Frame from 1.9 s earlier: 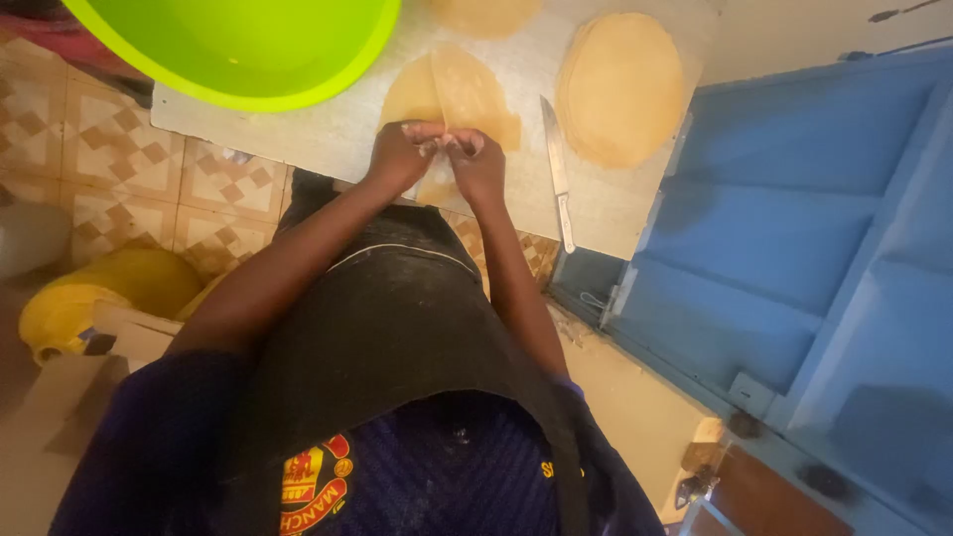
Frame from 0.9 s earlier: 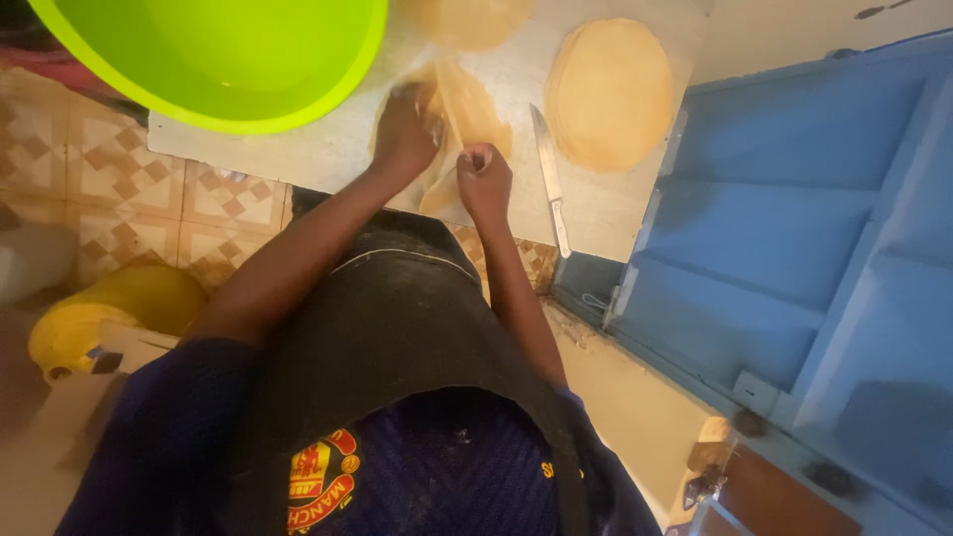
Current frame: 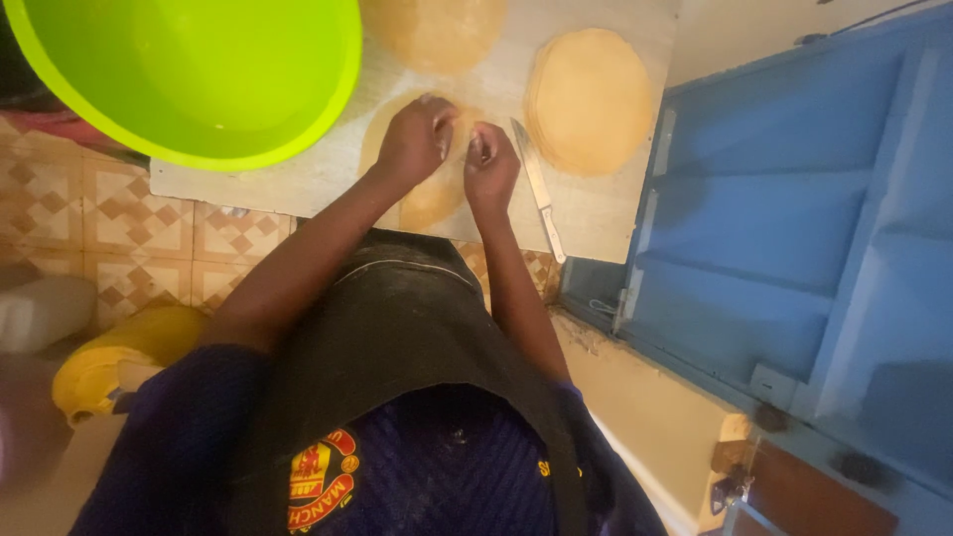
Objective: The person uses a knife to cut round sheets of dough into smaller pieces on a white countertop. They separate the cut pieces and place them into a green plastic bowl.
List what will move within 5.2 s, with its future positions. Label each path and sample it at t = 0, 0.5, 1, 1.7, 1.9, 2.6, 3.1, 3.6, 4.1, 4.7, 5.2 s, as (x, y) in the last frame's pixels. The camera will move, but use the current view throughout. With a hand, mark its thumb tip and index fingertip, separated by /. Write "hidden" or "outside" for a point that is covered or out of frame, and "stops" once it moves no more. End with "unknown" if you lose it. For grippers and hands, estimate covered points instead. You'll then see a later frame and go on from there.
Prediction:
half-round dough piece: (436, 176) (438, 175) (433, 178) (434, 178) (434, 176) (437, 144) (447, 154) (453, 149) (469, 162) (457, 132) (448, 151)
half-round dough piece: hidden hidden hidden hidden hidden (476, 155) (476, 166) (492, 187) hidden hidden hidden
left hand: (445, 123)/(456, 118) (449, 116)/(459, 123) (457, 122)/(459, 134) (456, 121)/(453, 140) (447, 121)/(464, 120) (411, 91)/(415, 85) (451, 107)/(450, 101) (443, 90)/(445, 74) (497, 129)/(518, 137) (441, 93)/(455, 83) (445, 103)/(463, 93)
right hand: (479, 133)/(471, 128) (480, 131)/(470, 122) (473, 128)/(470, 124) (472, 131)/(477, 116) (490, 131)/(481, 126) (507, 152)/(503, 145) (505, 173)/(503, 166) (533, 209)/(531, 206) (492, 164)/(513, 134) (495, 136)/(520, 126) (459, 161)/(465, 155)

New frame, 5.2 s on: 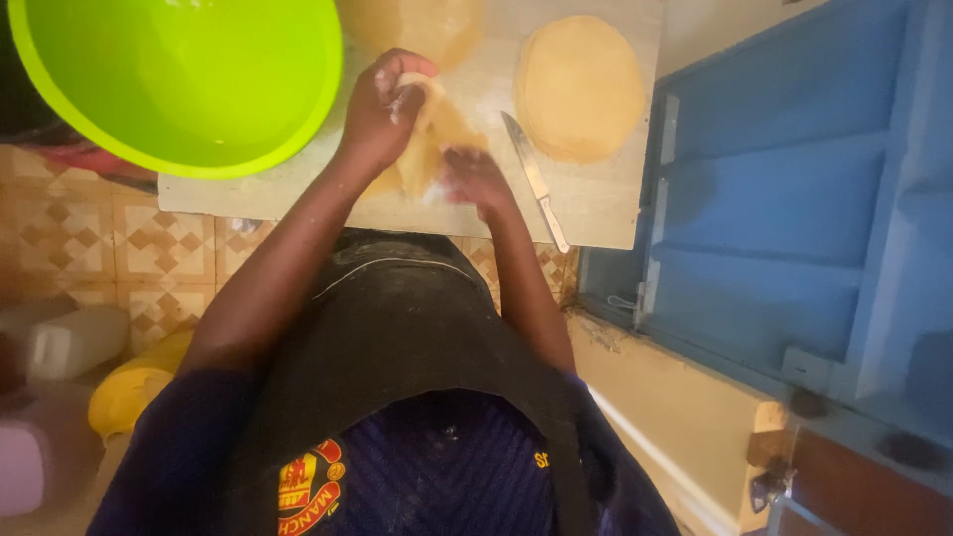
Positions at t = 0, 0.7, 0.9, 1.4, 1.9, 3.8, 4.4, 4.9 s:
half-round dough piece: (421, 137) (434, 104) (425, 119) (408, 141) (407, 136) hidden hidden (482, 119)
half-round dough piece: hidden (475, 152) (474, 135) (470, 148) (470, 151) (547, 186) stops
left hand: (414, 90)/(430, 79) (398, 40)/(406, 23) (410, 115)/(384, 112) (433, 189)/(426, 185) (423, 182)/(419, 181) unknown
right hand: (444, 155)/(454, 151) (499, 148)/(509, 173) (468, 164)/(471, 168) (454, 184)/(466, 180) (471, 187)/(473, 187) (578, 197)/(580, 196) (582, 202)/(589, 201) (453, 128)/(468, 59)

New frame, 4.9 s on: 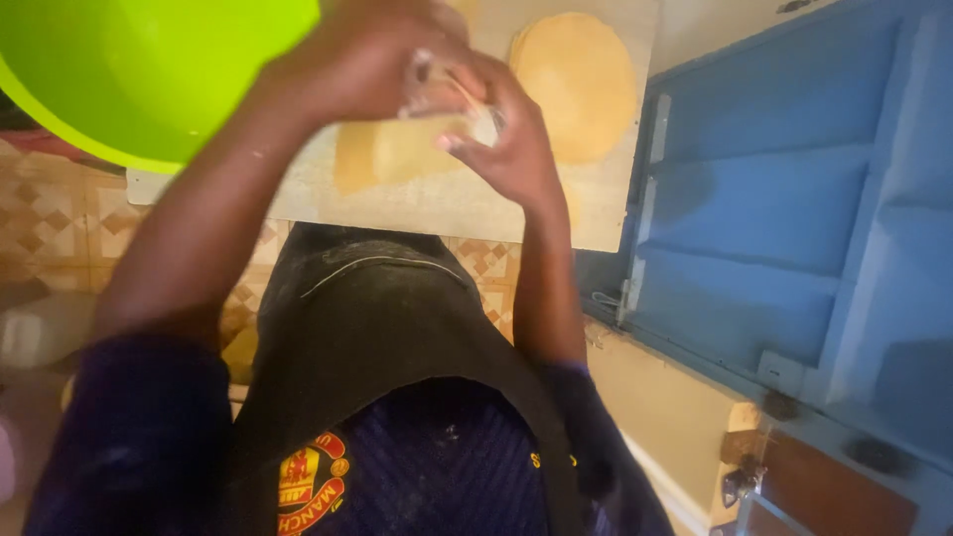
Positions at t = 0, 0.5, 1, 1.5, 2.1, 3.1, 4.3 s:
half-round dough piece: (469, 119) (449, 180) (401, 134) (402, 130) stops
half-round dough piece: (570, 194) (570, 194) (570, 194) (570, 194) (570, 194) (570, 173) (412, 198)
left hand: (463, 103)/(483, 90) (434, 210)/(421, 168) (363, 140)/(352, 110) (326, 138)/(335, 121) (284, 195)/(286, 192) (509, 213)/(509, 206) (430, 187)/(418, 166)
right hand: (437, 132)/(454, 59) (448, 166)/(448, 166) (448, 139)/(446, 134) (462, 129)/(472, 127) (355, 188)/(341, 150) (554, 206)/(576, 187) (450, 201)/(453, 135)

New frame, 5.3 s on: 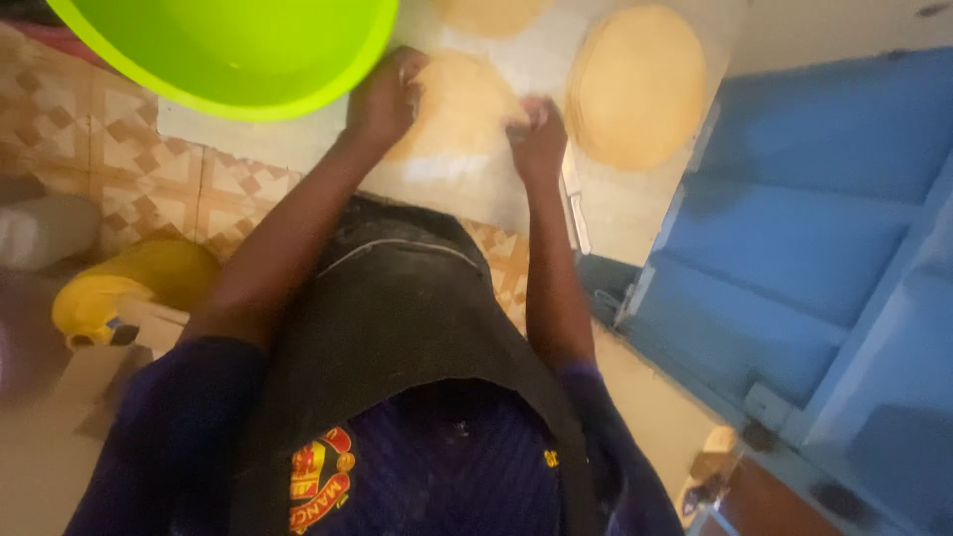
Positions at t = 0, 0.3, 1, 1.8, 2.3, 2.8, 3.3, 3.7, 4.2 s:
stack of half-round dough pieces: (454, 112) (454, 112) (454, 112) (473, 114) (467, 116) (477, 89) (494, 44) stops
round dough sheet: (491, 13) (491, 13) outside (683, 96) (715, 280) (668, 290) (478, 139) (449, 129) (454, 139)
left hand: (415, 82)/(421, 57) (417, 74)/(422, 36) (400, 117)/(386, 74) (469, 76)/(455, 43) (480, 98)/(493, 66) unknown
right hand: (509, 119)/(520, 108) (518, 126)/(545, 93) (542, 9)/(537, 7) (719, 76)/(731, 76) (783, 315)/(777, 315) (720, 315)/(721, 326) (496, 234)/(490, 229) (519, 189)/(523, 188) (514, 147)/(528, 144)

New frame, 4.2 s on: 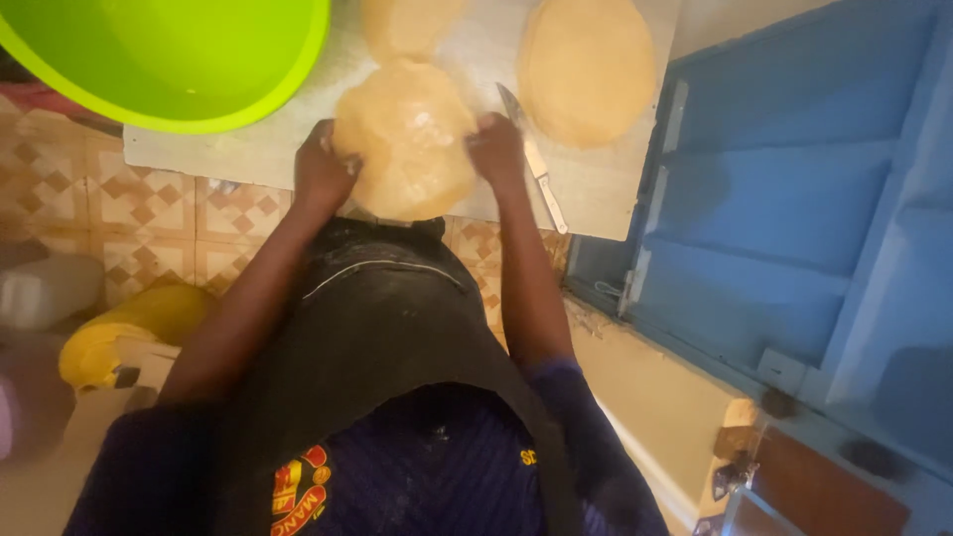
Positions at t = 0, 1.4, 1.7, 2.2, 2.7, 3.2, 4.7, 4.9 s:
knife with white handle: (535, 158) (444, 156) (448, 148) (448, 148) (464, 190) (480, 255) (535, 152) (535, 152)
round dough sheet: (408, 140) (445, 146) (445, 146) (445, 146) (445, 146) (445, 146) (392, 142) (391, 135)
left hand: (361, 160)/(339, 129) (426, 168)/(422, 103) (423, 150)/(419, 97) (428, 155)/(425, 90) (431, 149)/(429, 95) (445, 156)/(434, 92) (370, 119)/(372, 90) (375, 106)/(379, 79)
right hand: (467, 140)/(480, 135) (449, 190)/(451, 177) (452, 176)/(454, 165) (456, 177)/(459, 158) (466, 223)/(469, 204) (479, 286)/(487, 275) (423, 153)/(425, 135) (418, 153)/(421, 164)

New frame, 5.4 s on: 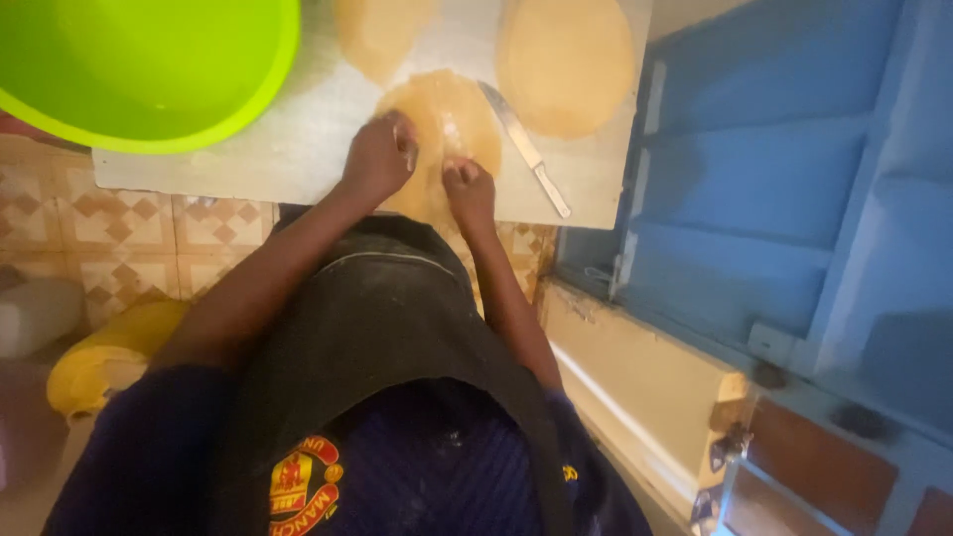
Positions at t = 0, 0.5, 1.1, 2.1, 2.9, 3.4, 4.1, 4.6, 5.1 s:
round dough sheet: (424, 149) (428, 146) (428, 147) (426, 149) (388, 151) (399, 147) (394, 134) (350, 152) (453, 108)
half-round dough piece: hidden hidden hidden hidden hidden hidden (499, 136) (543, 164) (549, 153)
left hand: (410, 137)/(411, 127) (425, 163)/(427, 156) (426, 162)/(424, 156) (416, 161)/(415, 158) (397, 132)/(384, 107) (368, 119)/(376, 114) (304, 128)/(296, 116) (307, 148)/(306, 132) (417, 72)/(429, 83)
right hand: (449, 170)/(445, 164) (434, 165)/(433, 163) (441, 169)/(434, 166) (444, 151)/(444, 147) (392, 136)/(385, 124) (421, 120)/(419, 116) (545, 154)/(550, 156) (603, 160)/(596, 166) (494, 131)/(481, 123)

